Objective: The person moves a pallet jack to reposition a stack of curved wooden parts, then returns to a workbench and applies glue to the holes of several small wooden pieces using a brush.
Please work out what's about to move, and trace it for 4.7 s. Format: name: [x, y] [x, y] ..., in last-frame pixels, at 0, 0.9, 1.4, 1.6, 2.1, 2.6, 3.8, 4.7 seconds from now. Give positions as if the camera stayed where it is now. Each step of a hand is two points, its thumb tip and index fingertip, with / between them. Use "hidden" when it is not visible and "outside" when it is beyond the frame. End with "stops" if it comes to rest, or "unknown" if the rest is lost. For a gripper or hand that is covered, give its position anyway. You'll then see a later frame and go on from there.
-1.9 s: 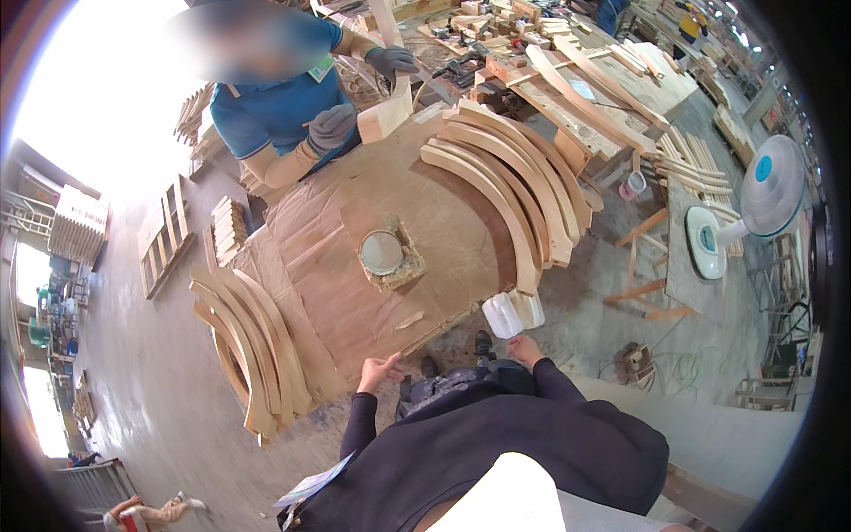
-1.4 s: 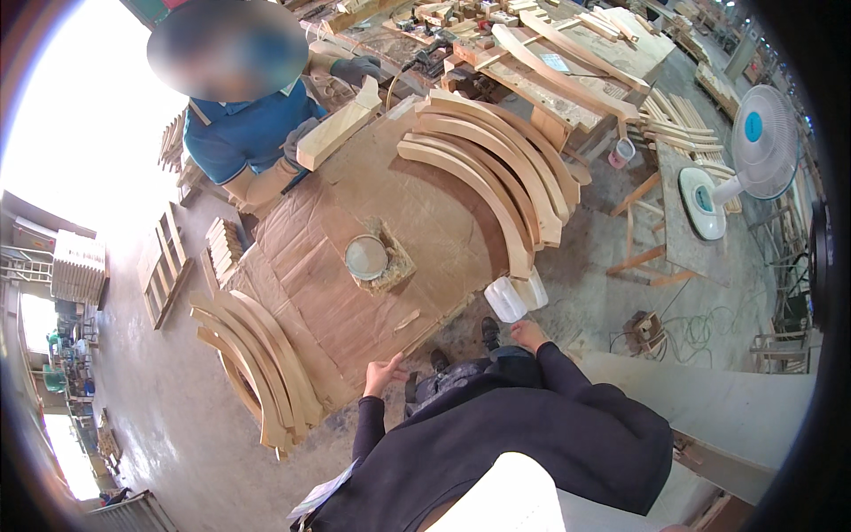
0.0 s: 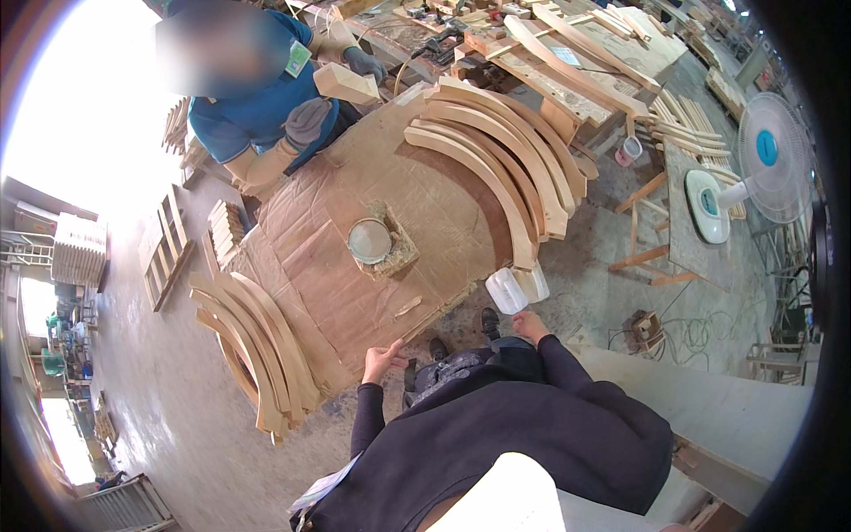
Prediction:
thin wooden glue brush: hidden hidden hidden hidden hidden [344, 243] [384, 222] [397, 234]
left hand: [399, 341]/[402, 358] [402, 339]/[404, 354] [404, 337]/[407, 352] [401, 340]/[406, 354] [356, 305]/[361, 313] [364, 330]/[367, 332] [378, 347]/[377, 347] [239, 342]/[234, 347]
right hand: [515, 326]/[513, 322] [515, 323]/[514, 315] [514, 315]/[517, 314] [510, 315]/[516, 316] [479, 296]/[482, 303] [337, 254]/[337, 240] [375, 230]/[379, 229] [393, 234]/[395, 230]

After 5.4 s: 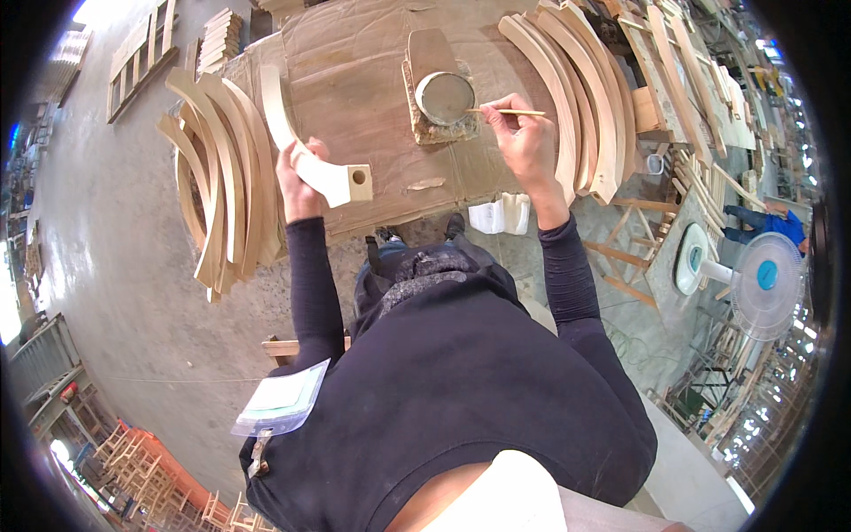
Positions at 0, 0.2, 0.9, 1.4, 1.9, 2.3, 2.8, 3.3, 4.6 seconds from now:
thin wooden glue brush: [508, 112] [506, 118] [499, 120] [509, 108] [495, 126] [499, 129] [506, 143] [501, 102] [594, 120]
curved wooden piece with end hole: [287, 141] [308, 154] [318, 126] [321, 109] [332, 85] [334, 78] [338, 71] [337, 75] [300, 80]
left hand: [295, 141]/[312, 138] [328, 169]/[334, 170] [328, 144]/[334, 142] [342, 113]/[341, 120] [357, 80]/[354, 93] [360, 74]/[357, 85] [365, 66]/[362, 77] [371, 65]/[367, 79] [331, 60]/[332, 66]
right hand: [489, 109]/[495, 112] [487, 113]/[489, 120] [509, 119]/[506, 120] [527, 110]/[519, 111] [528, 120]/[520, 125] [526, 128]/[522, 127] [537, 134]/[534, 140] [534, 94]/[533, 104] [543, 112]/[568, 120]

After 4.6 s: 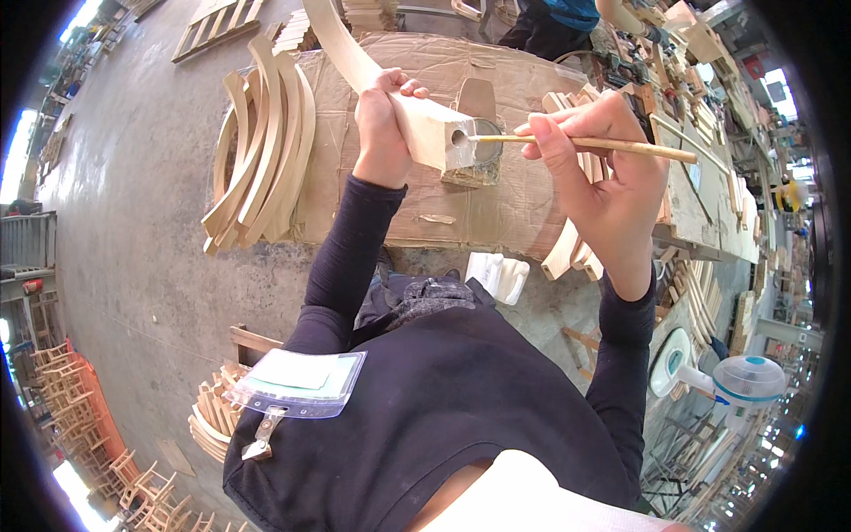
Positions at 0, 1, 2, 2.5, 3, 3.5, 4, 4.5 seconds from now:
thin wooden glue brush: [580, 142] [507, 190] [513, 135] [506, 127] [510, 127] [586, 121] [597, 129] hidden
curved wooden piece with end hole: [368, 77] [348, 72] [378, 78] [370, 77] [363, 70] [344, 59] [454, 18] [664, 198]
left hand: [396, 73]/[395, 79] [377, 70]/[381, 71] [402, 77]/[396, 89] [393, 77]/[389, 85] [388, 72]/[382, 80] [376, 66]/[371, 71] [476, 103]/[455, 81] [583, 257]/[607, 222]
right hand: [541, 129]/[560, 141] [517, 198]/[531, 200] [540, 134]/[541, 136] [539, 130]/[556, 126] [542, 132]/[570, 142] [607, 123]/[607, 107] [609, 119]/[585, 113] [645, 195]/[648, 192]

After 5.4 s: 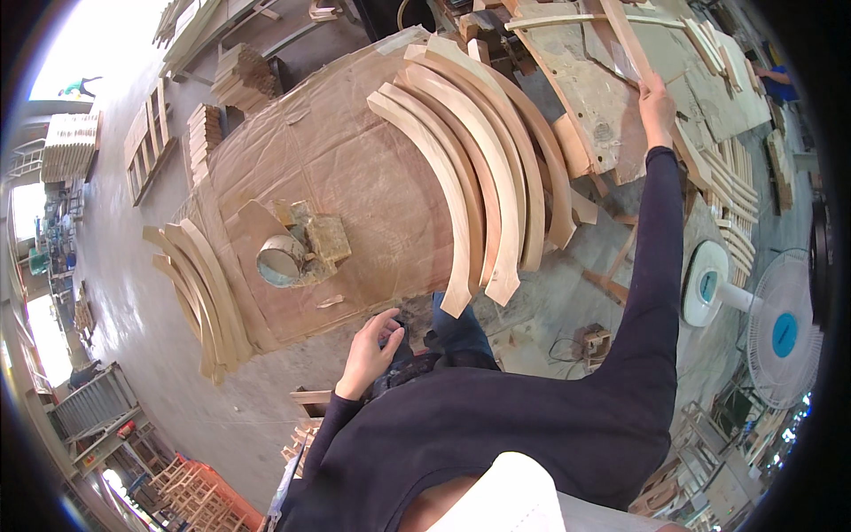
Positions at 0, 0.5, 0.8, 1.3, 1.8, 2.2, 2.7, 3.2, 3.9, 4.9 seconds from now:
thin wooden glue brush: hidden [493, 109] [443, 125] [258, 214] [289, 261] [322, 272] [327, 253] [330, 248] [337, 241] [251, 321]
curved wooden piece with end hole: [495, 162] [496, 162] [479, 161] [201, 283] [216, 353] [223, 353] [224, 350] [238, 338] [210, 323] [192, 332]
left hand: [400, 332]/[396, 312] [394, 323]/[389, 302] [377, 335]/[370, 314] [349, 316]/[339, 278] [223, 330]/[234, 315] [218, 340]/[228, 312] [229, 352]/[237, 338] [254, 348]/[259, 348] [223, 318]/[228, 319] [218, 301]/[221, 302]
right hand: [643, 85]/[653, 74] [489, 159]/[479, 125] [495, 160]/[480, 122] [256, 246]/[224, 198] [308, 263]/[295, 248] [317, 273]/[316, 263] [314, 258]/[321, 252] [336, 248]/[338, 242] [342, 240]/[344, 237] [256, 320]/[259, 317]

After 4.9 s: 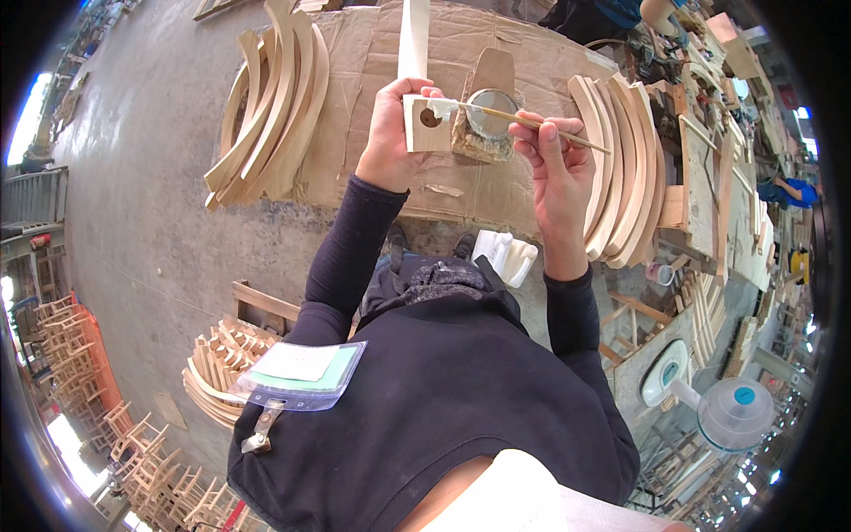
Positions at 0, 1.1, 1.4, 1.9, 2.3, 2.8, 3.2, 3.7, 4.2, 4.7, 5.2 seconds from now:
thin wooden glue brush: [527, 122] [525, 149] [522, 131] [577, 167] [585, 154] [598, 128] [589, 155] [523, 191] [481, 193] [497, 167] [485, 198]
curved wooden piece with end hole: [414, 69] [405, 73] [403, 76] [398, 77] [383, 70] [378, 62] [376, 58] [366, 54] [351, 52] stops
left hand: [425, 82]/[423, 88] [427, 86]/[422, 91] [430, 91]/[425, 97] [431, 89]/[427, 93] [418, 79]/[417, 86] [409, 70]/[409, 72] [412, 61]/[403, 68] [396, 60]/[396, 63] [378, 54]/[381, 55] [376, 55]/[376, 56] [380, 59]/[379, 63]
right hand: [552, 126]/[546, 127] [552, 139]/[549, 151] [557, 126]/[553, 134] [555, 158]/[567, 156] [530, 144]/[550, 145] [542, 112]/[563, 120] [576, 141]/[595, 154] [536, 190]/[544, 203] [472, 197]/[499, 205] [490, 181]/[517, 188] [472, 197]/[495, 216]

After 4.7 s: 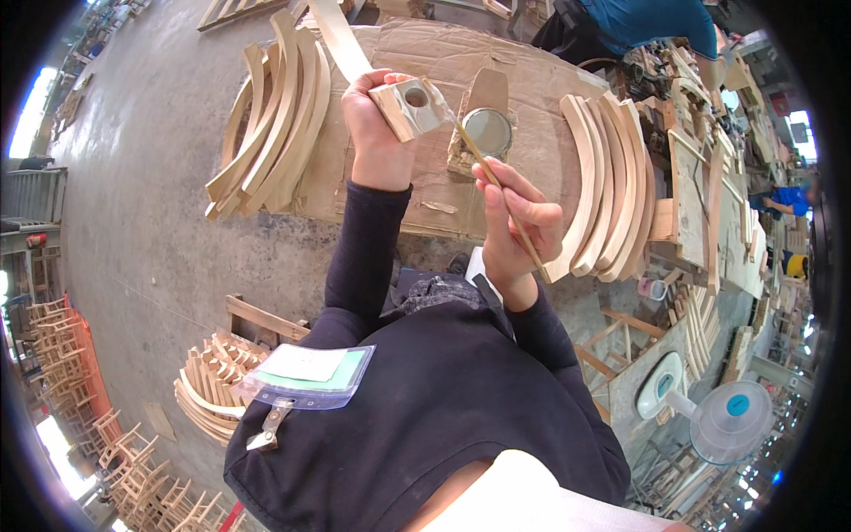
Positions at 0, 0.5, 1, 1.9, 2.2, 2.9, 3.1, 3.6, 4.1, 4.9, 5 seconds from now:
thin wooden glue brush: [492, 180] [481, 210] [524, 197] [544, 192] [543, 182] [539, 172] [541, 171] [547, 178] [530, 182] [513, 154] [513, 152]
curved wooden piece with end hole: [356, 69] [358, 73] [358, 67] [432, 78] [429, 82] [425, 84] [423, 84] [417, 77] [406, 75] [401, 71] [399, 71]
left hand: [380, 73]/[380, 74] [384, 77]/[382, 80] [378, 77]/[375, 83] [446, 97]/[450, 99] [443, 98]/[444, 102] [441, 100]/[443, 103] [438, 97]/[440, 101] [432, 92]/[430, 95] [423, 92]/[417, 97] [420, 86]/[416, 90] [418, 85]/[415, 90]
right hand: [486, 193]/[511, 199] [469, 208]/[490, 226] [517, 225]/[514, 238] [569, 190]/[564, 194] [572, 182]/[566, 186] [569, 167]/[563, 178] [575, 168]/[569, 181] [581, 179]/[572, 193] [559, 177]/[553, 189] [536, 149]/[535, 149] [534, 149]/[536, 146]

